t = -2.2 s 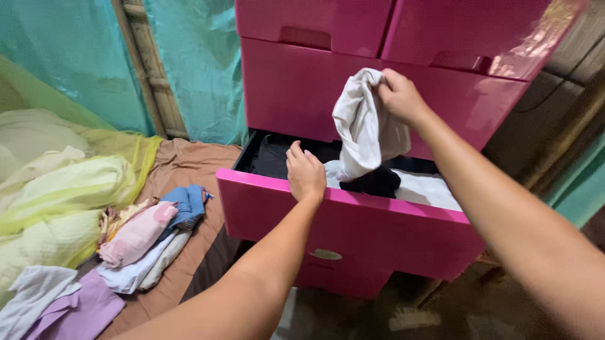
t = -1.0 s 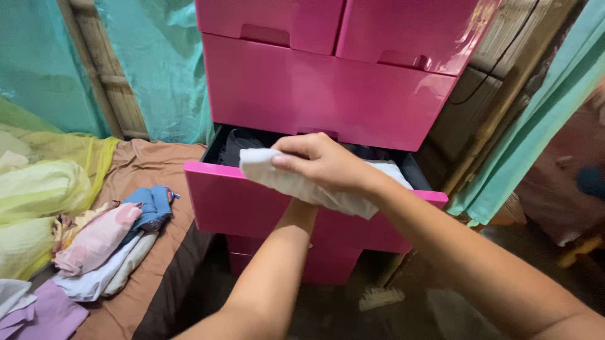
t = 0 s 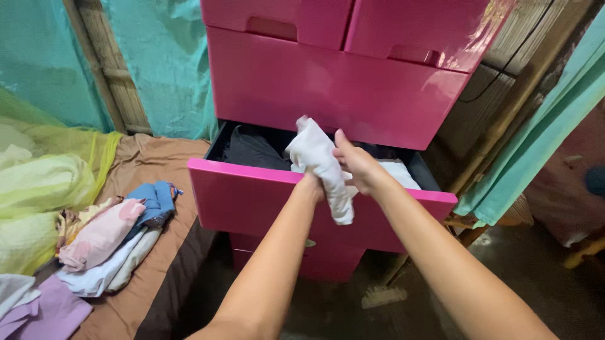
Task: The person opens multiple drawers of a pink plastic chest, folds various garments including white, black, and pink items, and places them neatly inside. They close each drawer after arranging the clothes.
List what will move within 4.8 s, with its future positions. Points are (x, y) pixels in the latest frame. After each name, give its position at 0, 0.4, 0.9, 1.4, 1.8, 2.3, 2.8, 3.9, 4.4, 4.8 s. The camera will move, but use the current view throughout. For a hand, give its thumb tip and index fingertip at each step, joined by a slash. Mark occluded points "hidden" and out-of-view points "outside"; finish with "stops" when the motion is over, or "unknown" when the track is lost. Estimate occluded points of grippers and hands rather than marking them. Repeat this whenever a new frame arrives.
small white garment: (321, 168) (364, 152) (337, 164) (321, 182) (336, 178) (312, 150) (263, 153) (262, 151) (259, 147) (253, 146)
left hand: (324, 140)/(344, 153) (342, 125)/(339, 137) (326, 127)/(328, 134) (307, 177)/(294, 146) (307, 172)/(286, 141) (297, 126)/(290, 93) (239, 152)/(245, 133) (258, 151)/(245, 150) (284, 170)/(264, 145) (288, 193)/(275, 169)
right hand: (340, 129)/(321, 154) (401, 125)/(375, 121) (373, 137)/(345, 141) (320, 179)/(328, 160) (373, 156)/(374, 155) (339, 147)/(343, 156) (299, 164)/(296, 167) (303, 178)/(303, 169) stops

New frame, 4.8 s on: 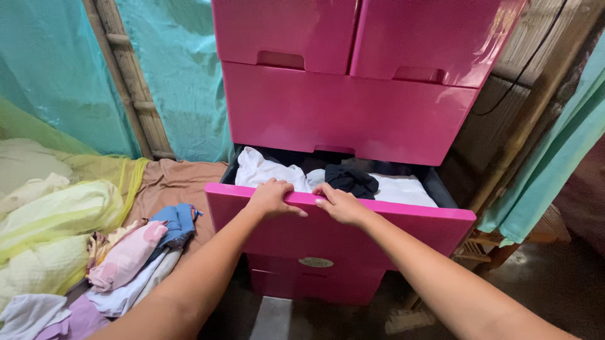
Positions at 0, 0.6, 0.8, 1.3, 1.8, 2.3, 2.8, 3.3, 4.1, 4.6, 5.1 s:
small white garment: (268, 173) (275, 175) (279, 176) (282, 172) (290, 165) (290, 165) (290, 165) (290, 165) (290, 165) (290, 165) hidden
pink drawer with black and white clothes: (333, 224) (333, 224) (333, 224) (333, 224) (332, 220) (335, 219) (334, 215) (335, 214) (332, 207) (336, 204) (333, 182)
left hand: (304, 219)/(291, 194) (274, 181)/(256, 161) (278, 188)/(262, 168) (278, 179)/(264, 161) (281, 185)/(262, 158) (279, 183)/(263, 157) (278, 181)/(263, 156) (279, 181)/(265, 156) (298, 177)/(242, 157) (308, 184)/(246, 163) (305, 163)/(247, 151)
right hand: (316, 201)/(316, 192) (318, 201)/(317, 192) (319, 201)/(318, 193) (318, 200)/(318, 191) (382, 213)/(396, 192) (383, 216)/(396, 194) (383, 213)/(394, 196) (381, 212)/(392, 197) (378, 196)/(394, 202) (379, 189)/(394, 195) (371, 184)/(382, 173)

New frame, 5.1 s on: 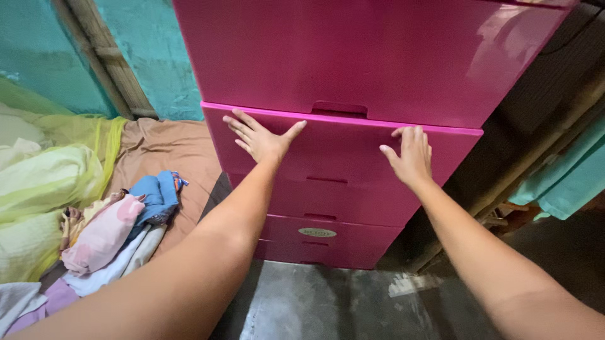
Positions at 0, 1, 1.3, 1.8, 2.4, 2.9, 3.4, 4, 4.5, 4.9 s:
pink drawer with black and white clothes: (333, 151) (346, 113) stops
pink drawer with white and red clothes: (323, 200) (335, 193) (341, 188) (344, 185) (346, 226) (347, 239) (349, 245) (340, 248) stops
left hand: (303, 123)/(231, 110) (298, 186)/(316, 211) (303, 183)/(319, 206) (306, 181)/(320, 203) (290, 236)/(316, 250) (288, 252)/(315, 262) (323, 256)/(304, 211) (306, 265)/(290, 238) (302, 265)/(287, 241) (311, 275)/(293, 248)
right hand: (382, 148)/(396, 135) (375, 200)/(342, 216) (377, 191)/(345, 197) (377, 192)/(349, 212) (380, 249)/(344, 259) (382, 265)/(348, 276) (356, 252)/(379, 207) (353, 267)/(372, 238) (350, 269)/(373, 245) (358, 270)/(380, 248)

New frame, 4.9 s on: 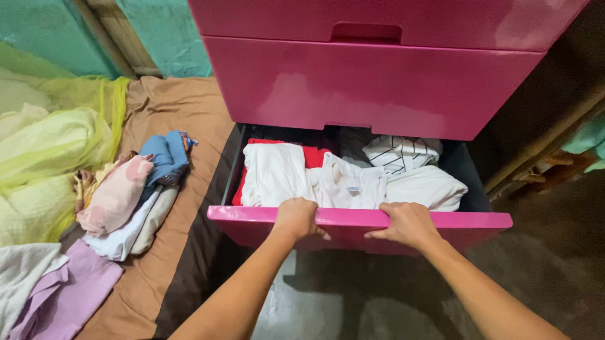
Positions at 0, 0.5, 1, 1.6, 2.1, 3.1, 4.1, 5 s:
white shirt with black stripes: (401, 154) (401, 154) (401, 154) (395, 152) (380, 154) (354, 180) (420, 186) (431, 186)
left hand: (326, 243)/(309, 218) (320, 236)/(306, 214) (319, 235)/(305, 208) (317, 232)/(302, 208) (320, 235)/(306, 208) (332, 169)/(335, 170) (308, 191)/(293, 151) (308, 197)/(295, 154)
right hand: (367, 239)/(388, 219) (363, 237)/(387, 218) (367, 239)/(385, 216) (404, 170)/(423, 154) (385, 169)/(393, 157) (389, 169)/(395, 179) (452, 189)/(472, 157) (395, 180)/(400, 163)

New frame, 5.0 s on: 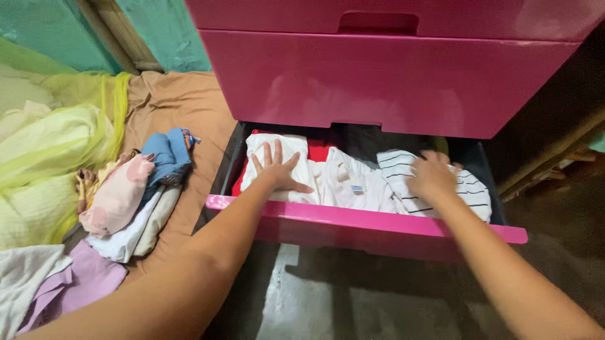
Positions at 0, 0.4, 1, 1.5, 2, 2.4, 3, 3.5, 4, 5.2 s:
folded cream-white garment: (278, 167) (278, 167) (278, 167) (278, 167) (283, 168) (300, 157) (287, 166) (286, 168) (282, 167) (270, 163)
left hand: (310, 196)/(297, 152) (310, 195)/(298, 153) (309, 195)/(295, 153) (301, 166)/(285, 141) (283, 150)/(252, 157) (296, 143)/(286, 129) (282, 143)/(258, 134) (271, 160)/(252, 151) (301, 154)/(296, 136) (328, 152)/(319, 135)
right hand: (400, 179)/(405, 162) (353, 192)/(365, 155) (358, 174)/(362, 137) (343, 200)/(348, 191) (346, 207)/(342, 197) (347, 208)/(343, 198) (350, 209)/(345, 199) (339, 201)/(343, 199) (299, 211)/(296, 191) (338, 178)/(340, 156)

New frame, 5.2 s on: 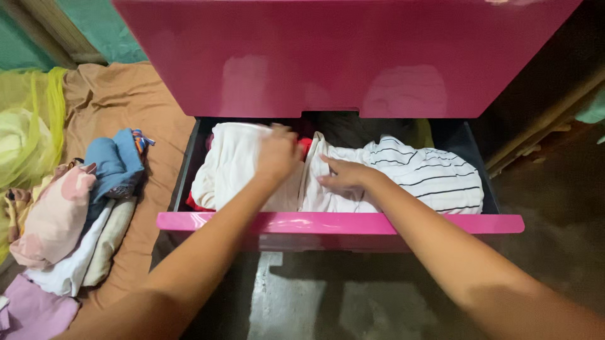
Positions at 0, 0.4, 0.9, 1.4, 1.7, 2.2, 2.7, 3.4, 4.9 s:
white shirt with blue label: (337, 179) (348, 179) (344, 182) (343, 182) (334, 189) (334, 221) (334, 221) (334, 221) hidden
dusty rose garment: hidden hidden hidden (327, 127) (326, 141) (332, 157) (354, 171) (350, 153) (334, 179)
left hand: (308, 150)/(297, 131) (326, 185)/(323, 146) (329, 133)/(314, 123) (327, 137)/(317, 120) (321, 156)/(319, 139) (316, 191)/(323, 174) (327, 187)/(311, 179) (307, 158)/(306, 142) (290, 214)/(277, 209)
right hand: (322, 178)/(323, 154) (345, 152)/(339, 136) (346, 162)/(341, 155) (344, 156)/(345, 154) (320, 192)/(321, 185) (353, 179)/(337, 182) (372, 165)/(362, 162) (395, 150)/(378, 153) (398, 190)/(403, 190)

